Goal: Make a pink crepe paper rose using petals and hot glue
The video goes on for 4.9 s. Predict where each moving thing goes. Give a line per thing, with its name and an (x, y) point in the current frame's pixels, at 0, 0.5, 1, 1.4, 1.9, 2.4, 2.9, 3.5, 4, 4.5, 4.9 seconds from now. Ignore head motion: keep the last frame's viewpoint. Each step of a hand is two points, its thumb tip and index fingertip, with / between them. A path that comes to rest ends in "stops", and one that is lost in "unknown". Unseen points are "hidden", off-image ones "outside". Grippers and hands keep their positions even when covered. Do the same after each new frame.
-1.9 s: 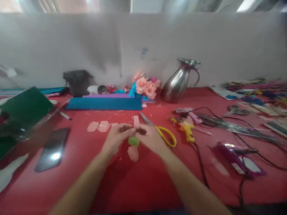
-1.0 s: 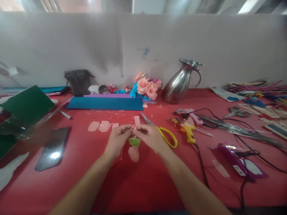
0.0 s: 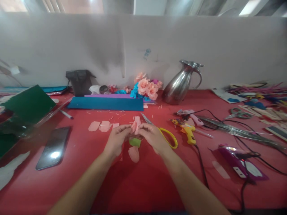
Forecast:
folded pink crepe paper piece: (135, 127) (134, 128) (134, 128) (133, 127) (135, 126) (121, 126) (124, 126) (124, 126) (124, 126) (124, 126) hidden
rounded pink crepe paper petal: (134, 154) (134, 154) (134, 154) (134, 154) (134, 154) (134, 154) (134, 154) (134, 154) (133, 137) (132, 133) (122, 126)
left hand: (133, 128)/(134, 129) (136, 130)/(137, 128) (136, 131)/(137, 128) (135, 128)/(136, 130) (134, 127)/(140, 129) (121, 124)/(121, 120) (115, 121)/(117, 117) (129, 152)/(135, 148) (133, 140)/(130, 139) (133, 135)/(133, 130) (121, 125)/(121, 124)
right hand: (139, 131)/(137, 134) (136, 132)/(135, 134) (136, 133)/(136, 136) (136, 133)/(137, 135) (138, 128)/(137, 133) (135, 135)/(135, 136) (142, 137)/(141, 138) (141, 142)/(139, 143) (135, 141)/(133, 138) (135, 138)/(136, 140) (136, 135)/(134, 132)

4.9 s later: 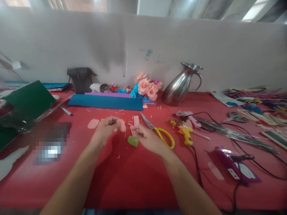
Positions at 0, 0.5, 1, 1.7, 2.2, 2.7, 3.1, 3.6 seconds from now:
scissors with yellow and red handles: (157, 130) (157, 130) (157, 130) (157, 130) (157, 130) (157, 130) (152, 131) (128, 129)
folded pink crepe paper piece: hidden hidden hidden hidden (134, 123) (119, 116) (118, 117) (109, 112)
left hand: (120, 124)/(120, 122) (123, 123)/(127, 122) (121, 126)/(123, 128) (119, 123)/(121, 124) (134, 127)/(134, 129) (121, 118)/(119, 120) (123, 120)/(120, 121) (115, 113)/(113, 116)
right hand: (134, 134)/(132, 131) (145, 132)/(144, 135) (134, 132)/(136, 136) (141, 125)/(140, 124) (135, 127)/(136, 126) (146, 130)/(144, 127) (157, 140)/(154, 129) (137, 132)/(135, 125)

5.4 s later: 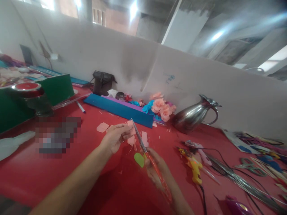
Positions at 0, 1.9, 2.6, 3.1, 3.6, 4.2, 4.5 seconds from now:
scissors with yellow and red handles: (148, 155) (153, 155) (166, 150) (159, 154) (151, 157) stops
folded pink crepe paper piece: (131, 127) (136, 134) (149, 153) (136, 130) (134, 127) stops
left hand: (132, 126)/(130, 128) (137, 132)/(134, 137) (150, 158)/(147, 159) (138, 133)/(136, 134) (136, 129)/(134, 130) stops
right hand: (143, 155)/(140, 151) (151, 152)/(144, 151) (152, 150)/(155, 142) unknown

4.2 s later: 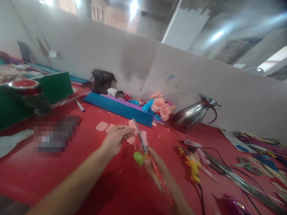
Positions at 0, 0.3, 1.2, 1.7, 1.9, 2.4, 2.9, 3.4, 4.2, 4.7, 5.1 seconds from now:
scissors with yellow and red handles: (148, 156) (149, 156) (149, 156) (150, 156) (150, 156) (150, 156) (168, 150) (173, 155) stops
folded pink crepe paper piece: (133, 126) (133, 126) (135, 131) (135, 132) (134, 133) (134, 133) (128, 130) (131, 136) (131, 134) (136, 135) (142, 139)
left hand: (135, 128)/(134, 130) (134, 128)/(133, 129) (137, 130)/(134, 135) (138, 131)/(134, 134) (137, 132)/(132, 134) (137, 132)/(132, 135) (132, 129)/(128, 133) (131, 138)/(129, 139) (129, 138)/(127, 139) (138, 136)/(134, 139) (143, 139)/(140, 141)
right hand: (145, 156)/(140, 151) (144, 155)/(140, 152) (145, 157)/(141, 151) (147, 156)/(141, 155) (146, 157)/(142, 156) (148, 156)/(143, 156) (168, 154)/(169, 149) (133, 145)/(137, 141) (135, 129)/(132, 129) (139, 141)/(137, 141) (145, 144)/(143, 146)

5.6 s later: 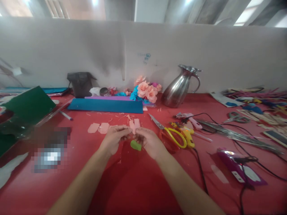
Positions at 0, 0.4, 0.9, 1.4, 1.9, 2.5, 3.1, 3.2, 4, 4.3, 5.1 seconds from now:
left hand: (132, 130)/(132, 132) (131, 130)/(131, 133) (132, 130)/(132, 130) (131, 134)/(127, 130) (131, 133)/(128, 127) (130, 130)/(129, 127) (133, 130)/(134, 130) stops
right hand: (136, 130)/(135, 133) (135, 131)/(135, 128) (135, 131)/(133, 128) (137, 128)/(136, 126) (137, 129)/(136, 127) (137, 129)/(136, 126) (136, 130)/(134, 127) (135, 131)/(133, 128) (135, 131)/(133, 131) stops

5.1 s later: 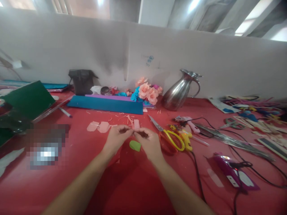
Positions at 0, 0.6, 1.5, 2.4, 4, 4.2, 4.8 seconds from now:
scissors with yellow and red handles: (165, 133) (165, 133) (165, 133) (165, 133) (153, 149) (153, 148) (153, 146)
folded pink crepe paper piece: (134, 130) (134, 131) (135, 132) (133, 130) hidden (123, 120) (124, 120)
right hand: (134, 132)/(133, 132) (134, 133)/(135, 132) (135, 133)/(136, 133) (135, 133)/(135, 133) (152, 159)/(153, 141) (153, 158)/(153, 141) (154, 155)/(152, 139)

